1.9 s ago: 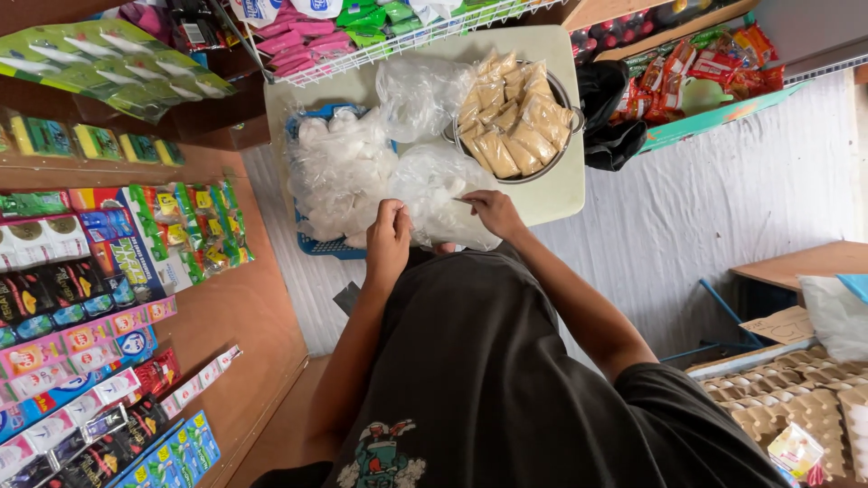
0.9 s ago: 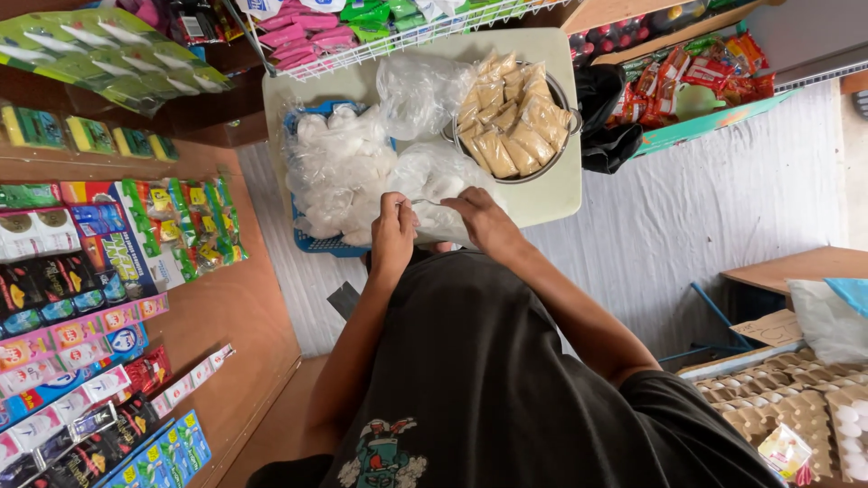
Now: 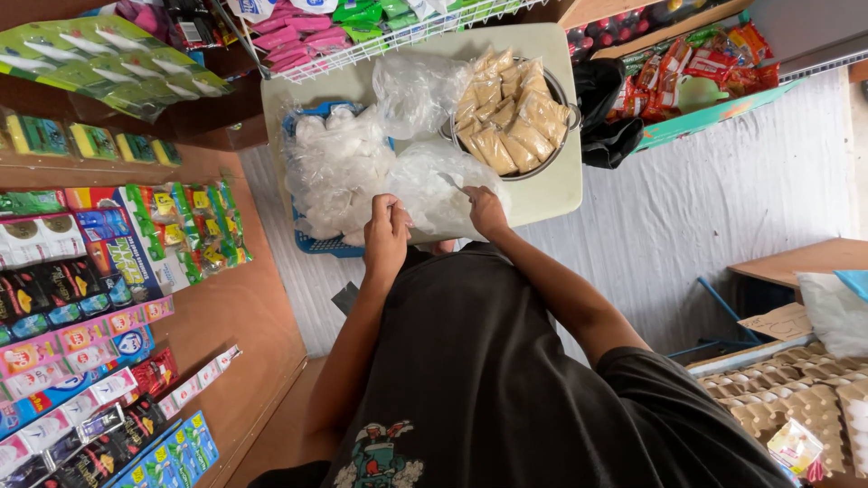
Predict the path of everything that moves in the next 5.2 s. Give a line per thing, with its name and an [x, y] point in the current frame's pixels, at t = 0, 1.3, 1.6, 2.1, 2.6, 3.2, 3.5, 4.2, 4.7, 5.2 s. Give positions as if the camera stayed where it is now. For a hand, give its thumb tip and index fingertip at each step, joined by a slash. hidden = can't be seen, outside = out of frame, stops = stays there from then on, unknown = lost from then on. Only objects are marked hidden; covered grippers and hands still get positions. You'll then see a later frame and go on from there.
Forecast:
metal spoon: [457, 188] [465, 193] [432, 200] [458, 185] [447, 184] [452, 171] [450, 173] [451, 182] [454, 176] [453, 186]
left hand: [401, 204]/[399, 204] [410, 199]/[407, 201] [410, 197]/[407, 199] [390, 207]/[389, 206] [391, 203]/[390, 205] [416, 200]/[416, 205] [408, 182]/[412, 191] [409, 189]/[400, 186] [428, 182]/[399, 167] [427, 183]/[406, 180]
right hand: [475, 198]/[465, 187] [488, 196]/[473, 189] [457, 210]/[441, 198] [481, 193]/[473, 183] [458, 186]/[453, 180] [463, 177]/[459, 170] [464, 181]/[459, 171] [461, 186]/[458, 181] [463, 182]/[462, 176] [458, 192]/[458, 187]

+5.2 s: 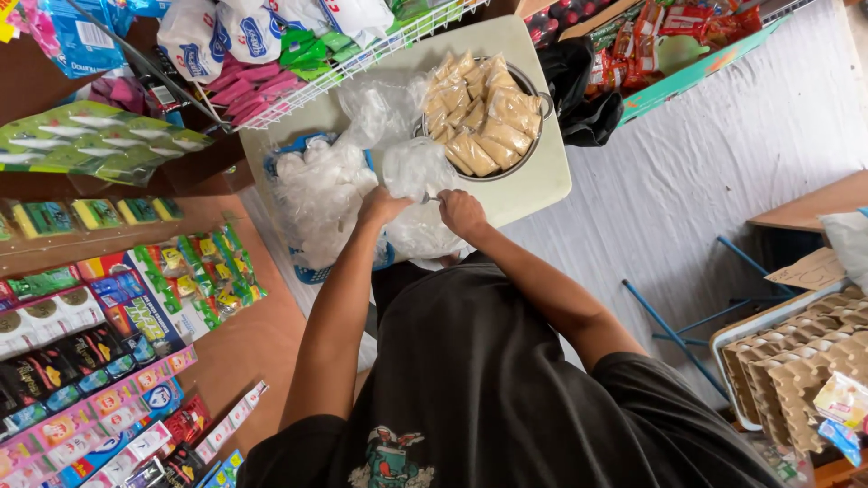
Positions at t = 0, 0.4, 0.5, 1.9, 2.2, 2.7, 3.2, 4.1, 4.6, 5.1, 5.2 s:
left hand: [411, 199]/[391, 199] [409, 187]/[403, 198] [411, 189]/[403, 197] [405, 201]/[384, 200] [396, 186]/[388, 187] [402, 191]/[394, 178] [403, 192]/[403, 193] [392, 177]/[388, 180] [392, 189]/[364, 179] [357, 200]/[374, 200] [362, 200]/[377, 200]
right hand: [441, 203]/[441, 198] [443, 200]/[442, 196] [443, 201]/[442, 198] [441, 200]/[439, 196] [440, 200]/[439, 196] [444, 201]/[442, 197] [444, 196]/[440, 193] [446, 198]/[442, 194] [446, 186]/[440, 185] [452, 178]/[444, 183] [454, 177]/[445, 183]

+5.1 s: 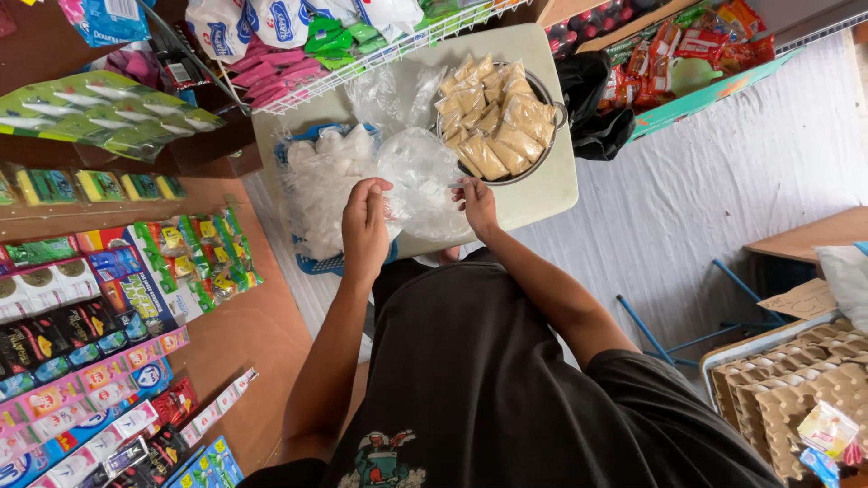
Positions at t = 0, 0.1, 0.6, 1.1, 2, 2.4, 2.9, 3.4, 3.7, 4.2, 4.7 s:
metal spoon: [454, 187] [456, 187] [464, 184] [463, 187] [445, 193] [460, 201] [453, 201] [450, 189] [450, 189] [440, 200] [420, 210]
small clear plastic pouch: [388, 207] [396, 210] [406, 208] [405, 211] [404, 210] [398, 216] [401, 211] stops
left hand: [377, 188]/[393, 190] [382, 188]/[396, 190] [406, 194]/[410, 189] [405, 204]/[400, 197] [401, 203]/[395, 200] [398, 214]/[395, 206] [405, 206]/[401, 203] [410, 219]/[401, 193] [409, 220]/[396, 190] [415, 218]/[402, 189] [416, 217]/[403, 189]
right hand: [467, 178]/[458, 182] [469, 177]/[459, 182] [481, 177]/[470, 181] [487, 176]/[475, 183] [468, 190]/[460, 190] [483, 195]/[473, 198] [476, 193]/[468, 195] [474, 186]/[464, 186] [476, 184]/[465, 187] [465, 190]/[456, 194] [433, 222]/[428, 213]

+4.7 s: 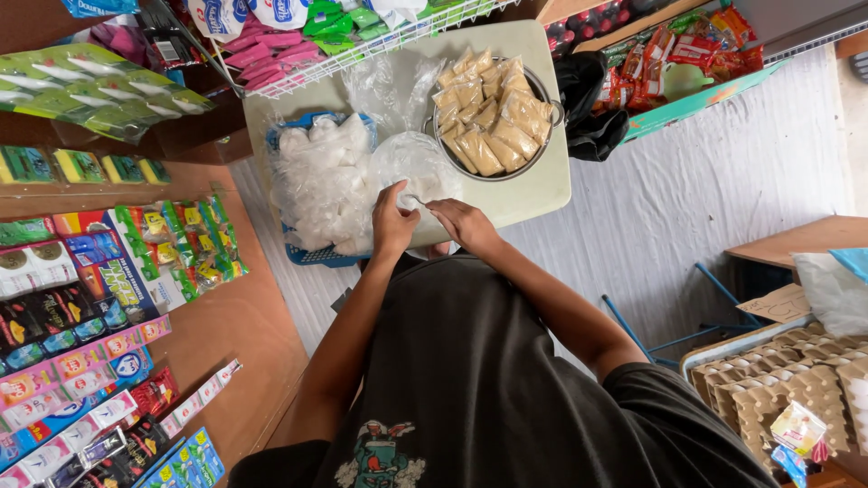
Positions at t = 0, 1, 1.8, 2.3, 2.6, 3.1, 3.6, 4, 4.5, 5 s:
metal spoon: [422, 202] [436, 197] [449, 190] [429, 204] [431, 203] [434, 202] [425, 197] [446, 165] [448, 184] [444, 181]
right hand: [434, 215]/[429, 205] [446, 202]/[440, 205] [467, 194]/[463, 193] [445, 209]/[442, 201] [448, 204]/[445, 201] [446, 207]/[445, 200] [445, 207]/[438, 199] [452, 169]/[449, 163] [459, 191]/[454, 180] [455, 188]/[450, 182]

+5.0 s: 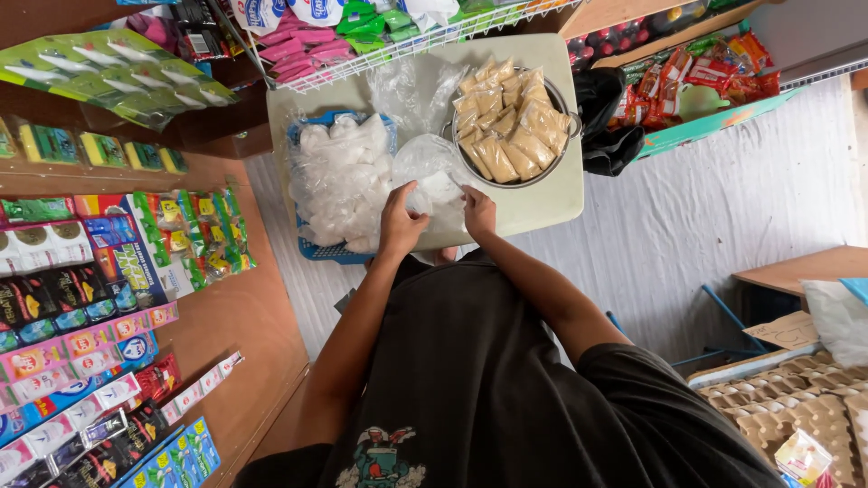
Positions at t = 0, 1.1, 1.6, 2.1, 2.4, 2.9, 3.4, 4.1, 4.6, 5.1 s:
metal spoon: [457, 184] [459, 196] [436, 198] [437, 197] [438, 196] [456, 187] [455, 187] [450, 200] [454, 195] [433, 199]
right hand: [467, 193]/[463, 186] [474, 197]/[466, 194] [449, 200]/[443, 195] [461, 209]/[448, 196] [461, 209]/[450, 198] [466, 191]/[462, 184] [466, 193]/[458, 185] [467, 206]/[461, 201] [475, 198]/[466, 195] [448, 205]/[441, 197]

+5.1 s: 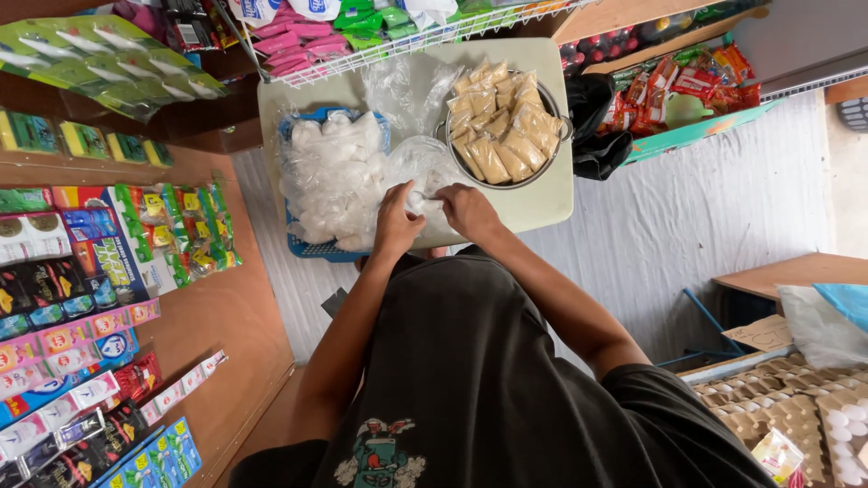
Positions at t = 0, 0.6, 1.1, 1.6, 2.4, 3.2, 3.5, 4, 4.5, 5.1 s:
metal spoon: [430, 198] [454, 191] [451, 200] [447, 196] [430, 186] [424, 179] [446, 174] [441, 176] [466, 170] [491, 132]
small clear plastic pouch: [416, 202] [410, 199] [407, 202] [410, 202] [396, 203] [315, 221] [311, 214] [300, 235] [309, 232] [301, 218]
left hand: [422, 215]/[412, 180] [417, 213]/[404, 178] [413, 216]/[401, 181] [416, 215]/[404, 180] [398, 219]/[379, 185] [326, 228]/[303, 206] [323, 221]/[303, 203] [298, 240]/[277, 223] [310, 235]/[291, 220] [314, 217]/[286, 205]
right hand: [445, 204]/[437, 196] [473, 197]/[469, 191] [467, 204]/[463, 201] [470, 197]/[463, 194] [464, 194]/[458, 187] [453, 183]/[447, 178] [475, 182]/[469, 175] [471, 184]/[465, 177] [483, 173]/[476, 167] [490, 170]/[505, 150]

